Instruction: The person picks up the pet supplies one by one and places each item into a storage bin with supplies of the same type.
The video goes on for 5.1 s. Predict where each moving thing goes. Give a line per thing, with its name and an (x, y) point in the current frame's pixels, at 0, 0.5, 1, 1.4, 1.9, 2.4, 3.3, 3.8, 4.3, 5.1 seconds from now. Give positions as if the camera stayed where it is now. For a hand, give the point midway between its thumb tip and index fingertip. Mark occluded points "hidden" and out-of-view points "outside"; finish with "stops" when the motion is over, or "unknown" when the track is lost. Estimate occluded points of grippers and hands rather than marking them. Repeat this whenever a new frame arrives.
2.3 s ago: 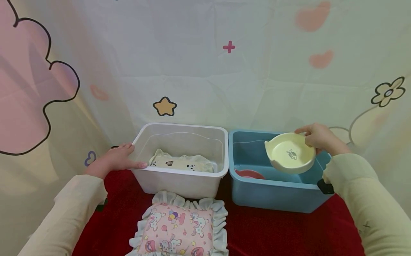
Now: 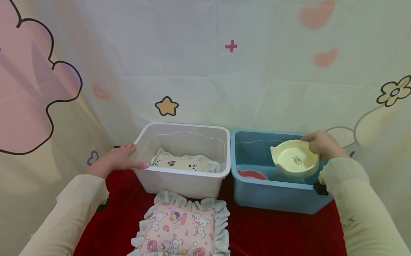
pale yellow cat-ear pet bowl: (296, 158) (297, 157) (296, 156) (296, 156) (296, 156) (296, 157) (293, 160) (292, 163) (292, 164) (292, 166)
right hand: (303, 143) (303, 143) (302, 140) (302, 141) (302, 142) (302, 143) (299, 146) (298, 148) stops

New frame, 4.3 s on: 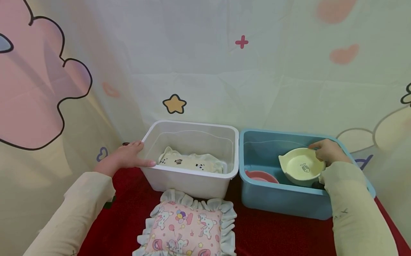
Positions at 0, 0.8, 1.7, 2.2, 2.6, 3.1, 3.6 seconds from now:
pale yellow cat-ear pet bowl: (303, 166) (303, 169) (302, 171) (301, 172) (301, 172) (298, 173) (296, 173)
right hand: (310, 150) (308, 152) (305, 154) (305, 155) (305, 156) (303, 158) (301, 159)

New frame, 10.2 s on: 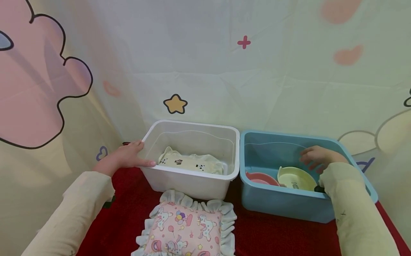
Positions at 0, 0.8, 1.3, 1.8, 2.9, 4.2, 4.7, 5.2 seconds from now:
right hand: (295, 155) (292, 148) (292, 144) (292, 142) (294, 142) (293, 145) (295, 149) (294, 154)

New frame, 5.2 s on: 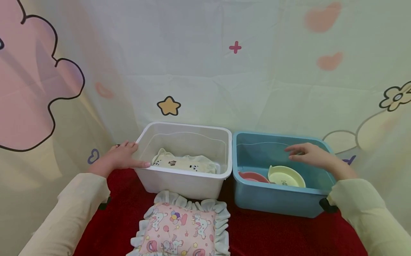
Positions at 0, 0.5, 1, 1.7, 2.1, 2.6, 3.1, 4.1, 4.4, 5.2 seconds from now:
right hand: (283, 153) (281, 157) (280, 160) (277, 164) (276, 167) (275, 168) (274, 170) (269, 172) (267, 173) (261, 177)

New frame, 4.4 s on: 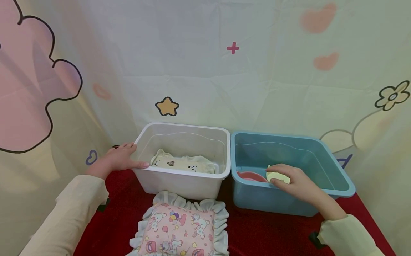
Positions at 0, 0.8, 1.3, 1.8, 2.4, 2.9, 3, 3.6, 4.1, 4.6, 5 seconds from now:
right hand: (265, 173) (259, 177) (254, 180) (250, 185) (245, 189) (241, 192) (240, 193) (234, 197) (227, 204) (222, 212) (220, 214)

